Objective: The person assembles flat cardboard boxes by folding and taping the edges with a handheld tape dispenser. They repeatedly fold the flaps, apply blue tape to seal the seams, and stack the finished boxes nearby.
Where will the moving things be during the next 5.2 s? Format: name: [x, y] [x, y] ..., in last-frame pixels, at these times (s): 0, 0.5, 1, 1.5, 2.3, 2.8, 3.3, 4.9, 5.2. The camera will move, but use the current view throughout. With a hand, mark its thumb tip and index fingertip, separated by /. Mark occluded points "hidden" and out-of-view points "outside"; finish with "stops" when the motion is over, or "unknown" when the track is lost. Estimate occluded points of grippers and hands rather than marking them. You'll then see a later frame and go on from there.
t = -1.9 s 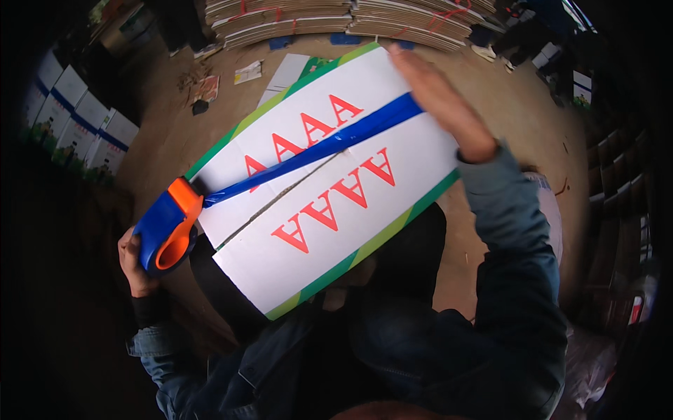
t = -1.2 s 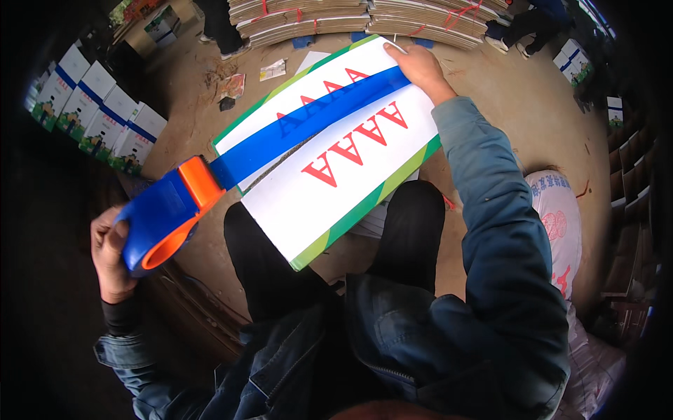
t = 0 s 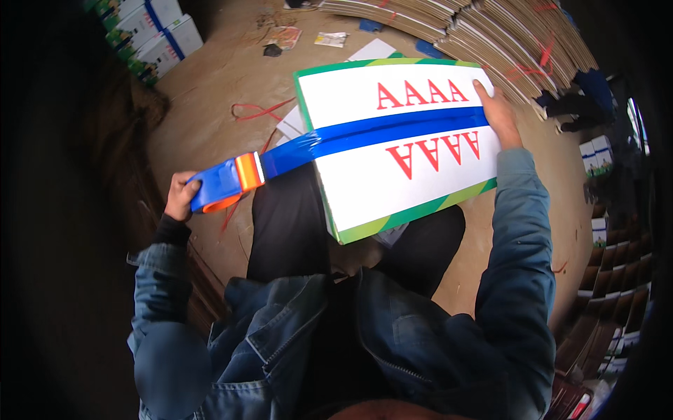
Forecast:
blue and orange tape dispenser: [226, 183] [283, 152] [242, 120] [265, 110] [275, 103] [280, 54] [346, 182] [369, 246] [335, 208]
assembled white and green cardboard box: [397, 142] [381, 127] [387, 123] [405, 128] [407, 135] [407, 161] [422, 173] stops
left hand: [195, 183]/[205, 181] [279, 147]/[281, 130] [305, 125]/[291, 115] [307, 109]/[300, 102] [281, 113]/[273, 109] [287, 67]/[265, 59] [303, 196]/[308, 159] [343, 266]/[350, 226] [306, 221]/[309, 198]
right hand: [475, 82]/[492, 89] [476, 85]/[494, 95] [488, 99]/[504, 113] [498, 118]/[495, 123] [510, 170]/[486, 158] [498, 272]/[504, 257] [480, 234]/[475, 195] [431, 218]/[414, 209] [488, 139]/[480, 137]

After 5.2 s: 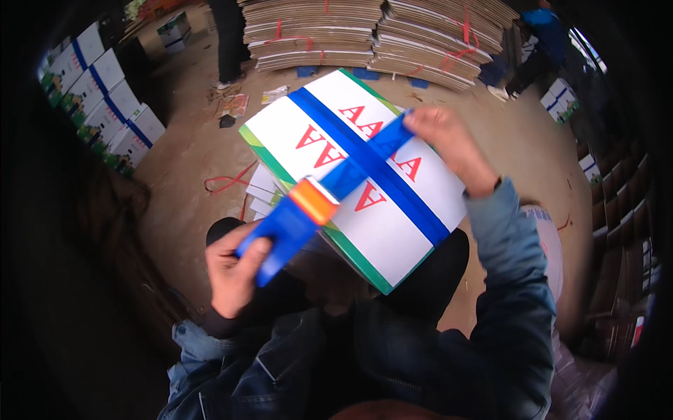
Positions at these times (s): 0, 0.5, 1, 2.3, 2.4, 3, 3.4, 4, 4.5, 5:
blue and orange tape dispenser: [288, 227] [267, 249] [284, 241] [295, 223] [297, 219] [306, 250] [263, 228] [291, 151] [357, 19] [499, 125]
assembled white and green cardboard box: [355, 176] [353, 179] [356, 176] [346, 172] [344, 172] [337, 167] [327, 171] [326, 162] [419, 166] [573, 173]
left hand: [265, 242]/[266, 226] [250, 252]/[253, 246] [270, 247]/[272, 241] [290, 220]/[285, 211] [292, 216]/[286, 210] [316, 235]/[307, 223] [253, 212]/[255, 211] [244, 150]/[246, 148] [349, 63]/[357, 60] [466, 169]/[499, 174]
right hand: [409, 123]/[403, 126] [414, 132]/[410, 140] [413, 125]/[405, 139] [367, 127]/[392, 103] [367, 127]/[392, 103] [371, 119]/[394, 99] [486, 178]/[474, 178] [395, 225]/[376, 225] [450, 231]/[426, 207] [547, 224]/[552, 196]

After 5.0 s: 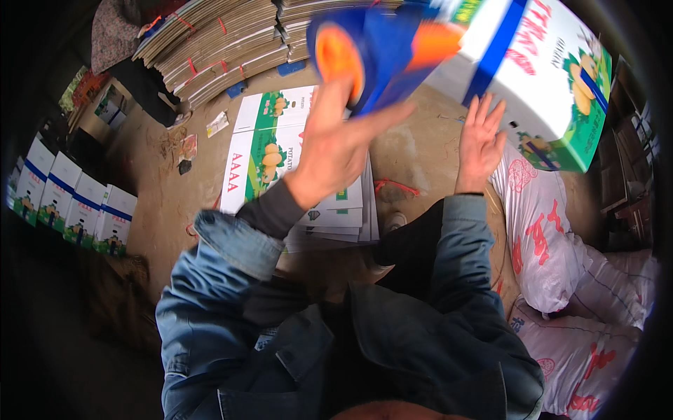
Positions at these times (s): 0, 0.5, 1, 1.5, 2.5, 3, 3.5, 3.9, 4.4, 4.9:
blue and orange tape dispenser: [376, 58] [308, 217] [324, 220] [324, 227] [318, 248] [323, 253] [324, 253] [324, 254] [319, 257] [314, 248]
assembled white and green cardboard box: [526, 73] [461, 99] stops
left hand: [365, 119]/[401, 107] [300, 237]/[295, 214] [323, 227]/[313, 211] [321, 234]/[309, 217] [316, 240]/[319, 248] [322, 244]/[321, 255] [322, 245]/[319, 256] [324, 247]/[321, 256] [322, 253]/[318, 257] [319, 245]/[313, 256]
right hand: [511, 134]/[503, 103] [329, 185]/[331, 187] [330, 193]/[328, 199] [332, 205]/[330, 204] [320, 179]/[321, 177] [321, 181]/[322, 179] [317, 180]/[317, 181] [321, 161]/[320, 161] [359, 214]/[371, 209] [346, 222]/[350, 224]

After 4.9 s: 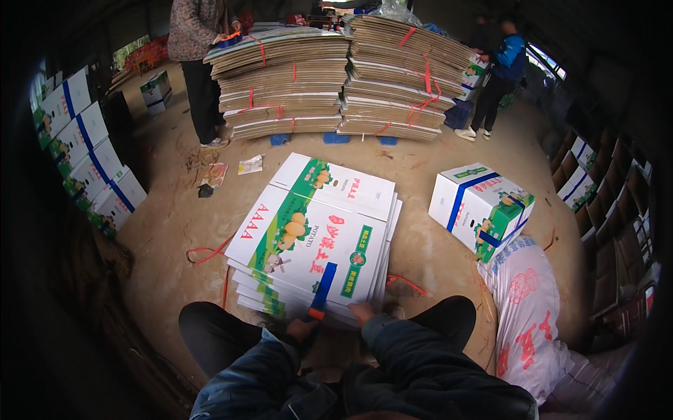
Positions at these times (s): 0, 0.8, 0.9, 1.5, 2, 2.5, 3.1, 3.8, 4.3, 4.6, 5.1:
blue and orange tape dispenser: [312, 320] [315, 319] [315, 319] [315, 319] [314, 319] [315, 319] [315, 319] [315, 319] [314, 319] [312, 318] [300, 292]
flat white and green cardboard box: [314, 229] [314, 229] [314, 229] [314, 229] [314, 229] [314, 229] [314, 229] [314, 229] [312, 229] [310, 228] [300, 214]
left hand: [319, 320]/[308, 327] [319, 321]/[309, 327] [320, 321]/[310, 327] [320, 322]/[309, 328] [320, 320]/[309, 328] [319, 321]/[308, 328] [319, 321]/[308, 328] [319, 321]/[307, 328] [319, 320]/[307, 328] [319, 322]/[307, 325] [299, 287]/[296, 283]
right hand: [348, 305]/[351, 307] [343, 308]/[349, 309] [343, 308]/[349, 309] [343, 308]/[347, 308] [343, 306]/[347, 308] [341, 305]/[345, 307] [346, 309]/[349, 306] [349, 313]/[351, 303] [356, 298]/[359, 302] [363, 286]/[365, 290] [369, 236]/[362, 227]

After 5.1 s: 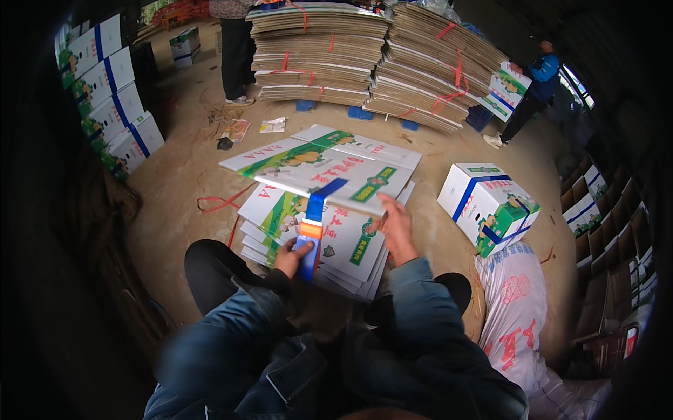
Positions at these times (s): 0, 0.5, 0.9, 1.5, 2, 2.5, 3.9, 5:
blue and orange tape dispenser: [307, 248] [295, 232] [282, 137] [351, 168] [354, 198] [323, 303] [322, 312] [343, 273]
flat white and green cardboard box: [324, 168] [314, 155] [346, 112] [334, 177] [332, 178] [330, 214] [328, 221] [358, 202]
left hand: [307, 242]/[304, 240] [286, 228]/[291, 214] [268, 145]/[279, 121] [352, 162]/[344, 157] [356, 195]/[348, 191] [326, 298]/[322, 298] [327, 310]/[324, 305] [346, 281]/[344, 264]
right hand: [383, 203]/[378, 194] [366, 157]/[382, 146] [430, 18]/[443, 25] [450, 124]/[437, 127] [395, 234]/[396, 228] [373, 284]/[375, 287] [371, 277]/[363, 283] [420, 243]/[418, 232]

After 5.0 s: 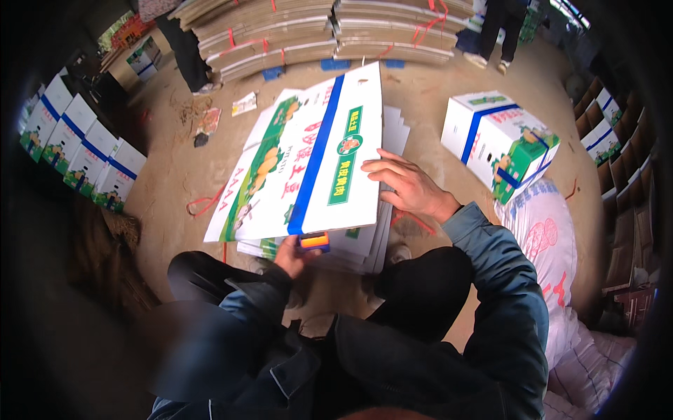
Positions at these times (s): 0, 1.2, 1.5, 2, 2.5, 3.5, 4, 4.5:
blue and orange tape dispenser: [312, 244] [385, 110] [332, 201] [284, 289] [285, 289] [287, 293] [289, 287] [282, 296]
flat white and green cardboard box: [305, 160] [382, 148] [345, 192] [338, 214] [339, 212] [341, 205] [334, 193] [334, 193]
left hand: [318, 253]/[311, 234] [381, 99]/[385, 108] [332, 191]/[329, 196] [282, 283]/[283, 286] [282, 284]/[282, 288] [283, 292]/[284, 291] [290, 286]/[283, 289] [283, 294]/[282, 290]
right hand: [383, 193]/[373, 179] [428, 164]/[425, 163] [407, 201]/[403, 206] [406, 211]/[401, 214] [404, 210]/[400, 213] [344, 225]/[347, 204] [348, 232]/[348, 204] unknown

